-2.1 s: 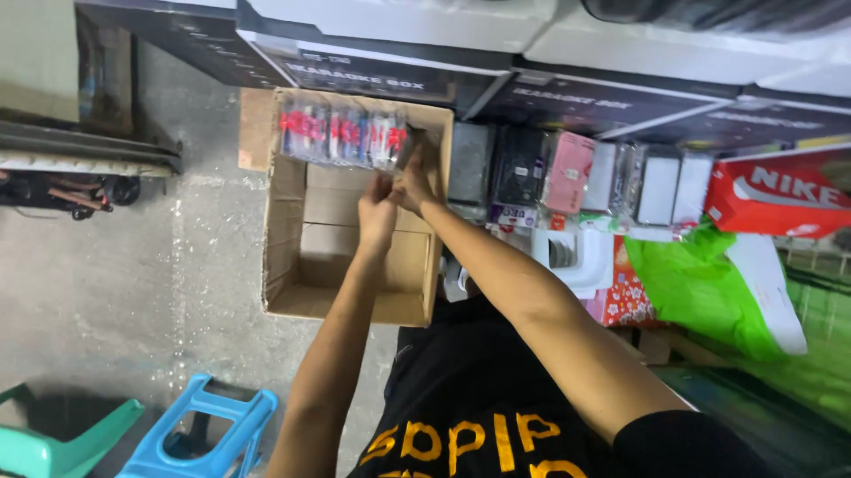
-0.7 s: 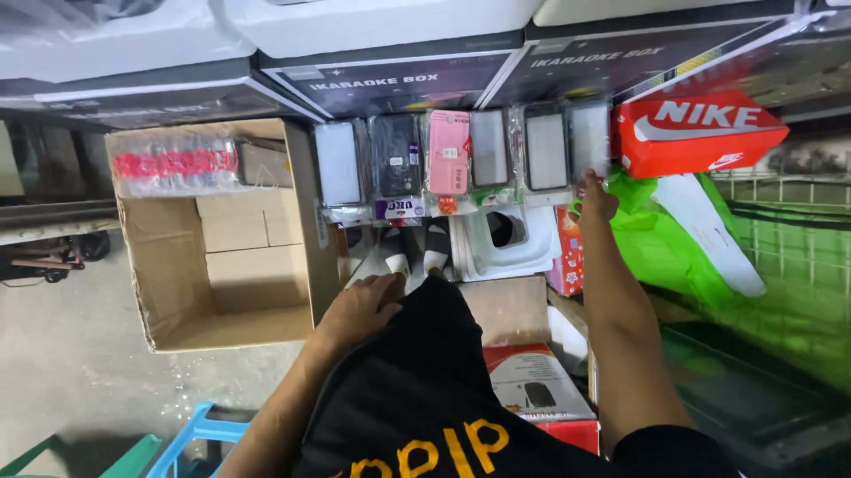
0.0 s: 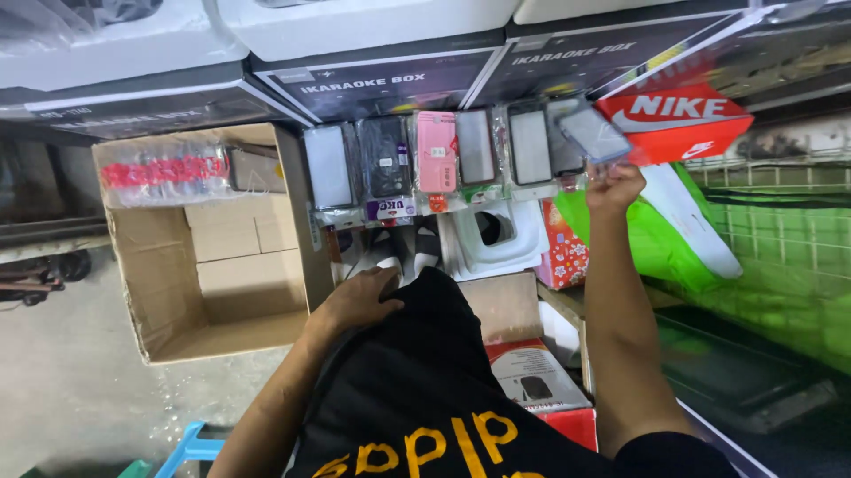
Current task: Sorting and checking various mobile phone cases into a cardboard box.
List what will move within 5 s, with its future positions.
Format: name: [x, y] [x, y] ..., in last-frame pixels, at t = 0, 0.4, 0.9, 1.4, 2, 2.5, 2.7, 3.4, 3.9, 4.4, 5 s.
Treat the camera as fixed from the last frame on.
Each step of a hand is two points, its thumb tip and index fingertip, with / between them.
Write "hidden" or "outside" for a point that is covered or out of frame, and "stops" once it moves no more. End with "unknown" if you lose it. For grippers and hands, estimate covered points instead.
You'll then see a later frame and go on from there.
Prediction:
blue-grey phone case in clear sleeve: [593, 134] [550, 155] [400, 227] [358, 210] [316, 210] [298, 226] [315, 221] [316, 234] [323, 228] [335, 235] [339, 241]
left hand: [399, 305]/[396, 269] [402, 254]/[404, 246] [379, 230]/[388, 195] [360, 211]/[355, 194] [356, 222]/[358, 195] [349, 227]/[350, 183] [353, 235]/[360, 188] [369, 249]/[363, 210] [369, 252]/[367, 204] [368, 252]/[364, 208] [367, 252]/[348, 200]
right hand: [620, 164]/[624, 170] [621, 192]/[614, 166] [536, 193]/[513, 184] [380, 241]/[388, 214] [397, 253]/[405, 231] [389, 250]/[398, 248] [401, 235]/[412, 236] [380, 247]/[404, 205] [406, 241]/[417, 199] [391, 254]/[397, 222] [392, 258]/[398, 231]

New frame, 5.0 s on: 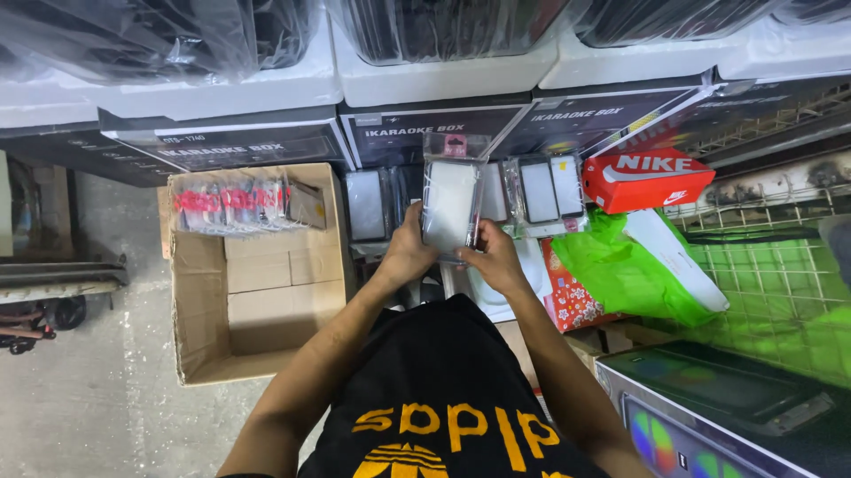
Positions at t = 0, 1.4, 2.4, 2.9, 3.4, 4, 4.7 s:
blue-grey phone case in clear sleeve: [451, 206] [457, 204] [452, 217] [481, 181] [439, 188] [453, 186] [473, 186]
left hand: [435, 244]/[418, 201] [438, 246]/[440, 225] [435, 158]/[443, 164] [452, 236]/[430, 208] [440, 221]/[444, 206] [436, 206]/[443, 180] [439, 209]/[446, 194]
right hand: [456, 249]/[461, 228] [474, 207]/[478, 198] [455, 246]/[452, 228] [472, 211]/[480, 196] [455, 234]/[467, 207] [475, 223]/[479, 206] [473, 224]/[471, 206]

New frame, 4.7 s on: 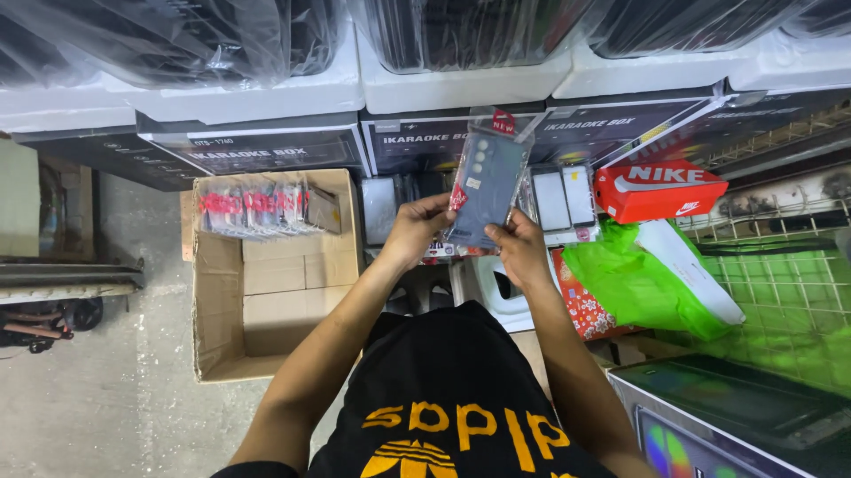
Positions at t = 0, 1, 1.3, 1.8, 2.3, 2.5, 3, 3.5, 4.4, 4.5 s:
blue-grey phone case in clear sleeve: [487, 189] [476, 212] [472, 236] [453, 226] [455, 215] [455, 212] [470, 193] [434, 201] [329, 244] [327, 237]
left hand: [454, 211]/[460, 197] [451, 245]/[462, 210] [441, 263]/[457, 237] [463, 190]/[458, 189] [426, 165]/[439, 171] [417, 175]/[428, 171] [438, 243]/[439, 231] [443, 241]/[438, 225] [332, 249]/[326, 236] [334, 245]/[330, 235]
right hand: [487, 226]/[484, 209] [507, 215]/[494, 217] [519, 197]/[510, 190] [482, 198]/[480, 194] [480, 208]/[482, 198] [472, 223]/[472, 212] [487, 207]/[489, 197] [453, 226]/[460, 217] [443, 252]/[443, 247] [441, 254]/[441, 249]

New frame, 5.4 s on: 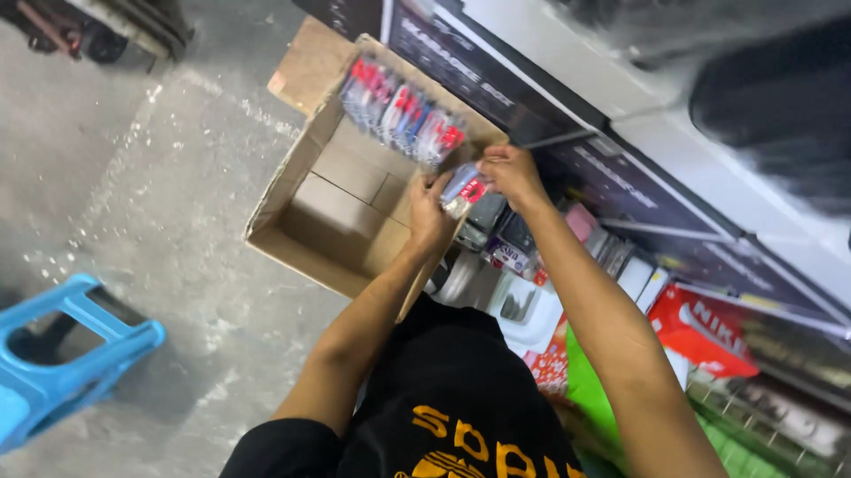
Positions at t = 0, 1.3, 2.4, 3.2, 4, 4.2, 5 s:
blue-grey phone case in clear sleeve: [463, 190] [467, 160] [472, 152] [471, 149] [462, 139] [464, 138] hidden
row of packaged phone cases with red tags: [402, 114] [417, 126] [420, 119] [419, 117] [412, 108] [415, 107] [429, 105]
left hand: [467, 200]/[452, 173] [366, 149]/[360, 128] [333, 113]/[326, 82] [400, 157]/[436, 148] [356, 117]/[382, 96] [356, 109]/[380, 87] [453, 226]/[453, 217]
right hand: [476, 163]/[482, 153] [472, 144]/[455, 134] [474, 135]/[458, 128] [484, 129]/[466, 120] [490, 109]/[467, 109] [492, 108]/[469, 108] [533, 282]/[526, 275]

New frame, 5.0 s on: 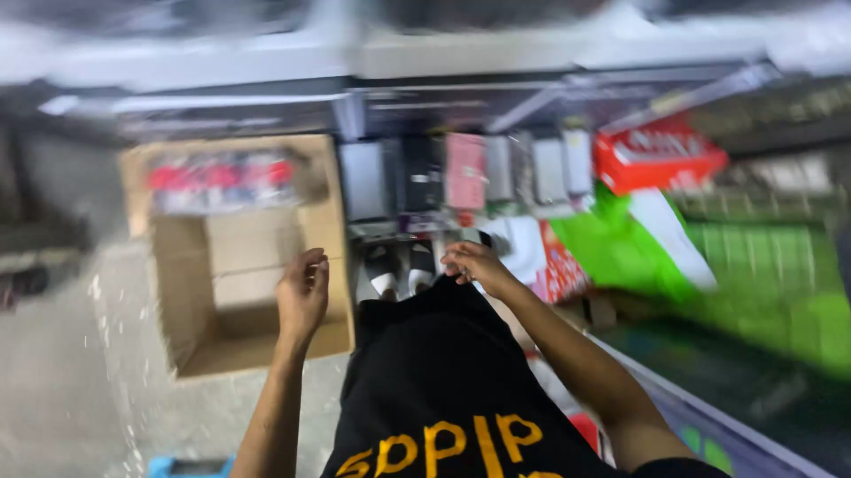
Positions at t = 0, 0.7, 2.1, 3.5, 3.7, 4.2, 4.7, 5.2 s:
black phone case with white ring in clear sleeve: [577, 162] [577, 162] [498, 204] [462, 211] [468, 213] [466, 218] [450, 211] [450, 213]
left hand: [324, 262]/[322, 253] [480, 265]/[480, 247] [502, 210]/[507, 194] [466, 254]/[469, 244] [463, 251]/[473, 240] [464, 237]/[467, 235] [458, 209]/[473, 202] [451, 208]/[472, 204]
right hand: [451, 255]/[446, 250] [616, 234]/[612, 234] [604, 208]/[602, 206] [491, 261]/[482, 251] [495, 260]/[485, 253] [495, 266]/[486, 257] [472, 290]/[482, 259] [497, 267]/[514, 257]

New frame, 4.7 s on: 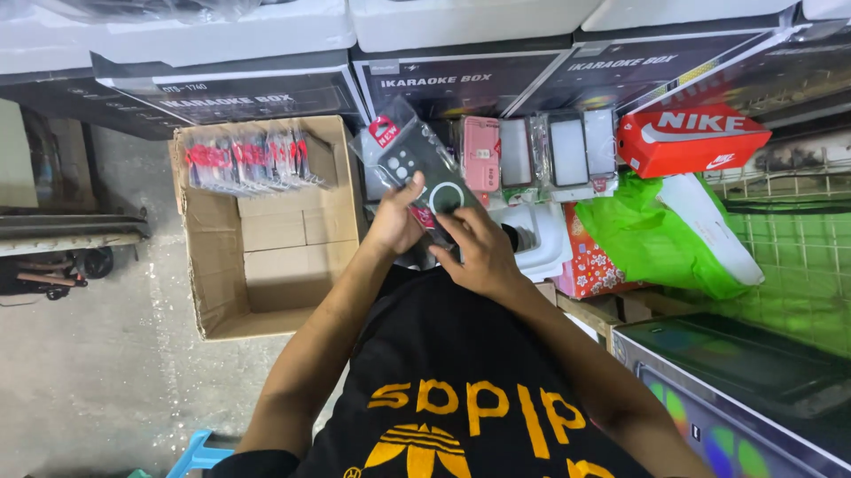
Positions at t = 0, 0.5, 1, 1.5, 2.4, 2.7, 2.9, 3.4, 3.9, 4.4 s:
black phone case with white ring in clear sleeve: [428, 186] [428, 188] [439, 205] [447, 217] [450, 214] [454, 217] [454, 220] [447, 222] [449, 227] [453, 209]
left hand: [417, 173]/[434, 167] [408, 172]/[432, 168] [432, 196]/[437, 181] [449, 209]/[452, 198] [429, 157]/[431, 153] [434, 159]/[443, 164] [422, 153]/[436, 166] [410, 157]/[422, 171] [411, 151]/[421, 166] [436, 201]/[437, 192]
right hand: [436, 249]/[441, 216] [459, 224]/[473, 212] [475, 209]/[474, 205] [470, 171]/[470, 166] [463, 188]/[471, 182] [456, 175]/[468, 165] [465, 156]/[466, 158] [473, 143]/[462, 151] [455, 193]/[456, 187] [461, 164]/[468, 161]

